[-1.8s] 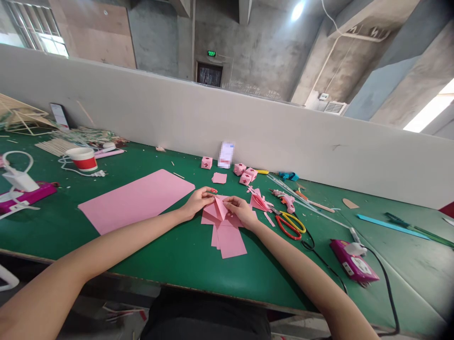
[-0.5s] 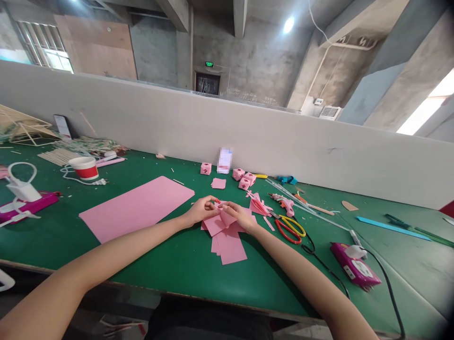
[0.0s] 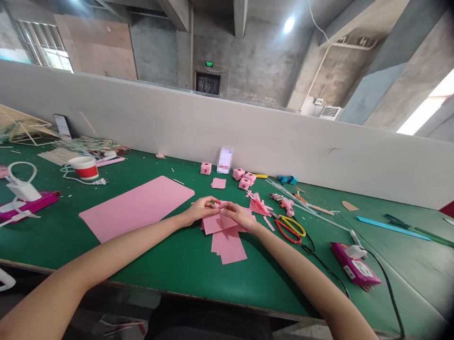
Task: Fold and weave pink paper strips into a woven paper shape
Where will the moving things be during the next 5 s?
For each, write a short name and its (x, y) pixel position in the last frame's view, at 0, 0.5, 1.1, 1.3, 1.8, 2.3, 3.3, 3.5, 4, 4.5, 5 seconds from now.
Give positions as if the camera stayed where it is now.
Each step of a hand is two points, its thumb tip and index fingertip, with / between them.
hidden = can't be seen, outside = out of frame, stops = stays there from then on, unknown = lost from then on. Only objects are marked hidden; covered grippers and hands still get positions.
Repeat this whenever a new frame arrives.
right hand: (221, 211)/(219, 209) (223, 214)/(221, 203) (225, 213)/(223, 202) (224, 212)/(223, 201) (226, 207)/(225, 203) (221, 209)/(218, 207) (226, 203)/(226, 216) (225, 203)/(225, 214) (224, 206)/(224, 213) (222, 210)/(222, 214) (225, 211)/(229, 215)

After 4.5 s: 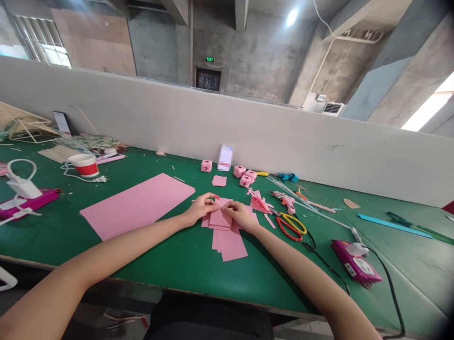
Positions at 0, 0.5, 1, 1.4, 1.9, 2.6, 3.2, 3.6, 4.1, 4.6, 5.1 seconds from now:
left hand: (222, 205)/(218, 200) (222, 207)/(220, 200) (220, 205)/(218, 200) (220, 210)/(222, 204) (215, 206)/(218, 200) (223, 209)/(222, 204) (223, 210)/(221, 205) (220, 206)/(218, 201) (217, 201)/(216, 197) (215, 197)/(213, 194) (219, 200)/(221, 195)

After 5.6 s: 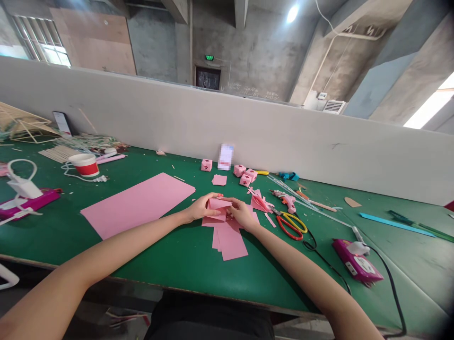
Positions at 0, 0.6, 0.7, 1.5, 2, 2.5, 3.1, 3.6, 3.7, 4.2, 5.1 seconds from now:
left hand: (222, 213)/(222, 196) (221, 207)/(220, 198) (220, 206)/(220, 197) (217, 202)/(218, 195) stops
right hand: (226, 206)/(221, 202) (226, 202)/(229, 211) (225, 204)/(228, 210) (230, 207)/(229, 196) (228, 209)/(227, 199) (230, 208)/(226, 204) (231, 206)/(227, 203) (230, 210)/(226, 205) stops

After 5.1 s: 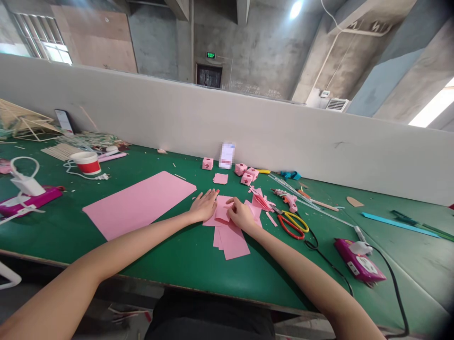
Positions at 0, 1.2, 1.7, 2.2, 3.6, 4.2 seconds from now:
left hand: (217, 201)/(219, 191) (218, 202)/(220, 194) (211, 198)/(220, 194) (222, 205)/(228, 202) (224, 203)/(223, 196) (221, 197)/(217, 193)
right hand: (231, 210)/(227, 205) (230, 210)/(228, 212) (225, 218)/(222, 216) (226, 204)/(227, 199) (227, 204)/(228, 201) (229, 200)/(231, 202)

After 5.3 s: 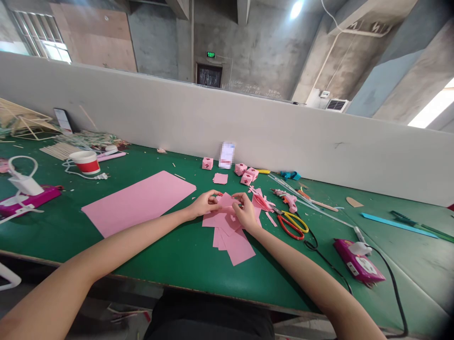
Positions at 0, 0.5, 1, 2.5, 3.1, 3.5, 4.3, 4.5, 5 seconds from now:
long pink paper strip: (233, 234) (233, 234) (233, 234) (233, 234) (233, 234) (233, 234) (233, 234) (234, 235) (226, 203)
right hand: (236, 204)/(233, 198) (237, 200)/(236, 195) (239, 198)/(236, 195) (235, 205)/(239, 205) (223, 211)/(224, 202) (223, 210)/(224, 202) (226, 208)/(226, 200) (226, 209)/(226, 199) (245, 190)/(243, 190)

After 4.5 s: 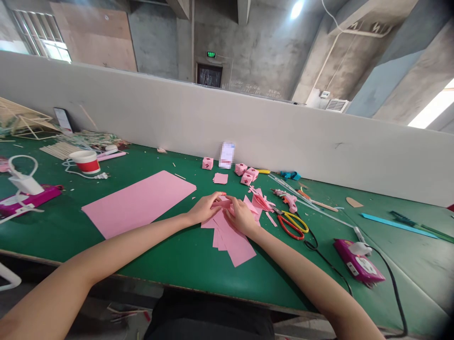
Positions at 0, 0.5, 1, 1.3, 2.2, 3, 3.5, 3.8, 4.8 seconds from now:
long pink paper strip: (234, 235) (227, 203) (238, 199) (242, 191) (225, 224) (221, 225) (219, 227) (218, 228) (214, 229)
left hand: (223, 206)/(227, 195) (221, 203)/(220, 194) (221, 205)/(221, 198) (220, 203)/(221, 198) (221, 200)/(221, 196) (217, 196)/(219, 193) (220, 196)/(220, 193) (223, 202)/(222, 193) (223, 201)/(220, 191)
right hand: (226, 209)/(226, 199) (245, 190)/(243, 190) (266, 181)/(260, 185) (262, 176)/(260, 182) (231, 200)/(227, 200) (224, 207)/(217, 195) (222, 207)/(219, 199) (223, 207)/(220, 199) (225, 203)/(223, 202)

